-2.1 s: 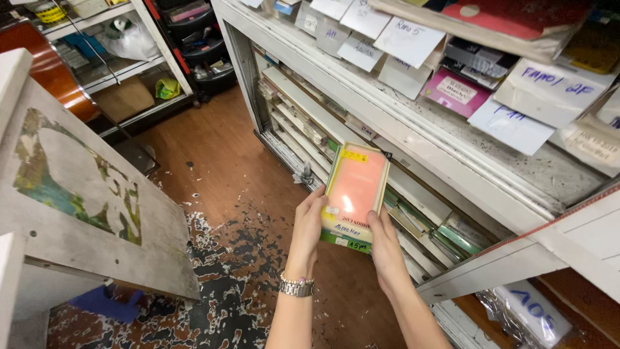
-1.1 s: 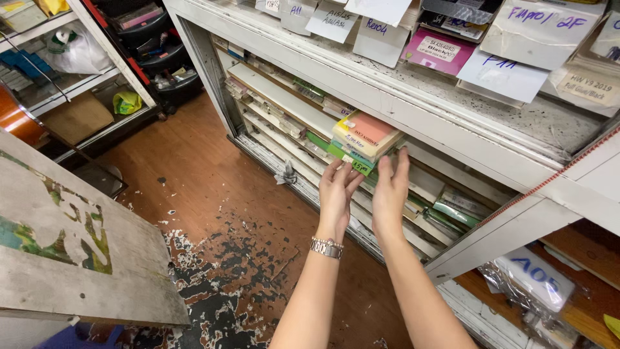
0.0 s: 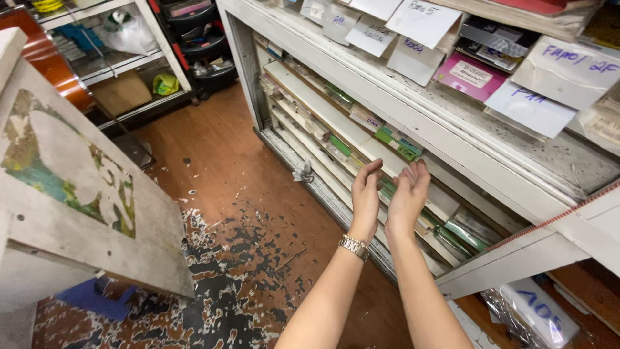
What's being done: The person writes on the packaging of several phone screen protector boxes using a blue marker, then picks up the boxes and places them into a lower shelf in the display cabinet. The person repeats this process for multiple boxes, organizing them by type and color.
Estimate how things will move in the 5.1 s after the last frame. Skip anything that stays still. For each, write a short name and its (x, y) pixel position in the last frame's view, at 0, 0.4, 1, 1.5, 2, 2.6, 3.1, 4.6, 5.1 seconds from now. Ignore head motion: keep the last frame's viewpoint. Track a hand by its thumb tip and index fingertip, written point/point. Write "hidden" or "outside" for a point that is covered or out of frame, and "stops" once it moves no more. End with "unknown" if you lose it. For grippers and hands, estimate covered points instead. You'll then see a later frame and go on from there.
left hand: (373, 175)/(378, 162) (327, 144)/(341, 141) unknown
right hand: (403, 176)/(414, 162) (375, 156)/(367, 145) unknown

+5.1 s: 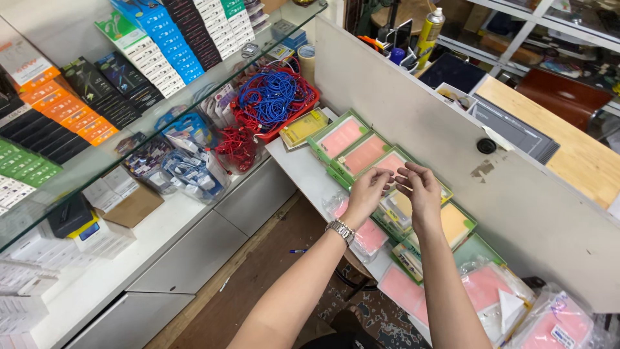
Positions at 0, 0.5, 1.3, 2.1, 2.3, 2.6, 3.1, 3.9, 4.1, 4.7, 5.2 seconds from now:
stack of green boxes with pink phone cases: (340, 137) (340, 137) (330, 132) (328, 107) (328, 105) (340, 111) (345, 103) (339, 122) (337, 119) (349, 127) (341, 117)
pink-edged case packs with teal case on top: hidden hidden hidden hidden hidden hidden hidden (311, 127) (325, 138) (330, 136) (317, 108)
left hand: (386, 173)/(392, 174) (308, 125)/(308, 122) (318, 141)/(310, 136) (314, 99)/(321, 107) (312, 96)/(324, 99) (322, 105)/(333, 106) (321, 90)/(337, 103) (311, 104)/(318, 109) (315, 128)/(314, 140) (321, 141)/(316, 140) (305, 113)/(312, 113)
right hand: (412, 172)/(406, 165) (361, 147)/(358, 143) (337, 143)/(337, 143) (341, 121)/(341, 126) (371, 132)/(364, 130) (391, 136)/(386, 139) (353, 110)/(358, 109) (350, 122)/(343, 122) (349, 121)/(340, 123) (361, 132)/(352, 133) (345, 120)/(353, 122)

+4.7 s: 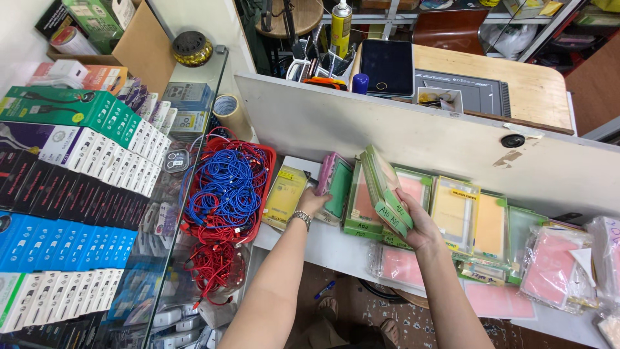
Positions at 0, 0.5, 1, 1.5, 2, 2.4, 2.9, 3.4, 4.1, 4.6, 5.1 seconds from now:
stack of green boxes with pink phone cases: (385, 190) (376, 187) (421, 193) (409, 226) (399, 226) (407, 240) (413, 242) (404, 192) (459, 195) (492, 228) (606, 297)
pink-edged case packs with teal case on top: (335, 186) (333, 180) (356, 168) (434, 173) (439, 188) (486, 189) (463, 195) (450, 193) (481, 226) hidden hidden
left hand: (331, 197)/(321, 195) (326, 195)/(322, 182) (342, 179)/(349, 174) (425, 193)/(420, 171) (412, 174)/(418, 170) (414, 176)/(419, 176) (407, 169)/(425, 169) (421, 174)/(421, 173) (448, 174)/(442, 166) (489, 209)/(470, 184) (618, 276)/(610, 283)
right hand: (400, 191)/(389, 193) (387, 191)/(386, 182) (427, 200)/(435, 178) (467, 190)/(438, 182) (460, 183)/(450, 181) (506, 187)/(489, 185) (483, 192)/(472, 182) (468, 191)/(456, 184) (482, 211)/(470, 200) (542, 225)/(502, 211) outside

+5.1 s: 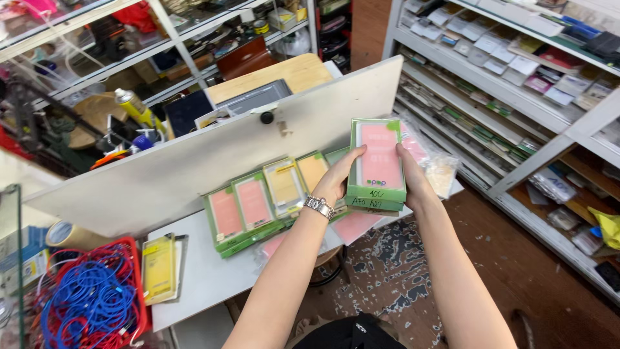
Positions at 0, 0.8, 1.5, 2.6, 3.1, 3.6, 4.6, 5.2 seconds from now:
stack of green boxes with pink phone cases: (377, 163) (529, 174) (506, 91) (437, 55) (407, 69) (398, 83) (399, 75) (399, 72)
left hand: (364, 147)/(374, 153) (518, 151)/(509, 157) (489, 82)/(483, 88) (422, 60)/(414, 71) (392, 72)/(386, 83) (387, 90)/(380, 91) (393, 79)/(384, 81) (394, 82)/(394, 80)
right hand: (401, 146)/(384, 151) (549, 174)/(528, 175) (518, 87)/(509, 90) (441, 55)/(434, 60) (410, 73)/(405, 78) (400, 86)/(398, 86) (401, 81)/(407, 80) (402, 82)/(403, 78)

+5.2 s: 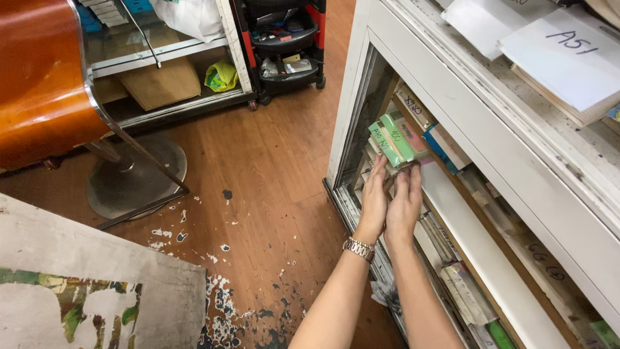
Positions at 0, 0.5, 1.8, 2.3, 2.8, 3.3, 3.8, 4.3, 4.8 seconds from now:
stack of green boxes with pink phone cases: (399, 139) (406, 139) (399, 57) (399, 57) (399, 57) hidden hidden hidden hidden
left hand: (378, 166)/(382, 153) (384, 165)/(389, 151) (308, 160)/(323, 152) unknown
right hand: (402, 174)/(413, 159) (417, 174)/(428, 161) (362, 154)/(354, 137) unknown

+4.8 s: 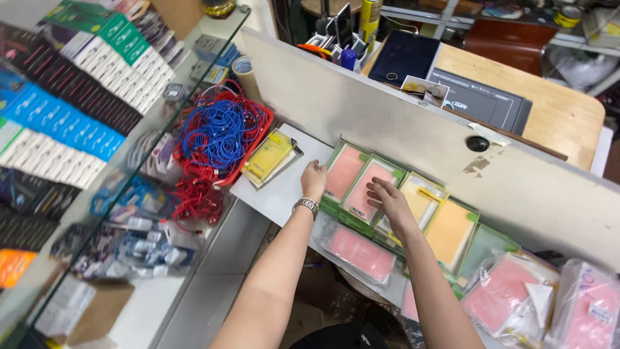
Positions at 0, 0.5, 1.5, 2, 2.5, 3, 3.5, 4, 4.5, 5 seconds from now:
clear plastic bag of pink cases with label and blue writing: (591, 310) (591, 310) (591, 310) (591, 310) (591, 310) (602, 306) outside outside outside outside
left hand: (324, 165)/(317, 160) (338, 172)/(338, 170) (486, 267)/(490, 265) (571, 317)/(569, 307) (567, 284)/(551, 268) (575, 288)/(566, 288) outside outside outside outside
right hand: (378, 184)/(373, 178) (354, 186)/(356, 185) (493, 289)/(495, 280) outside outside outside outside outside outside outside

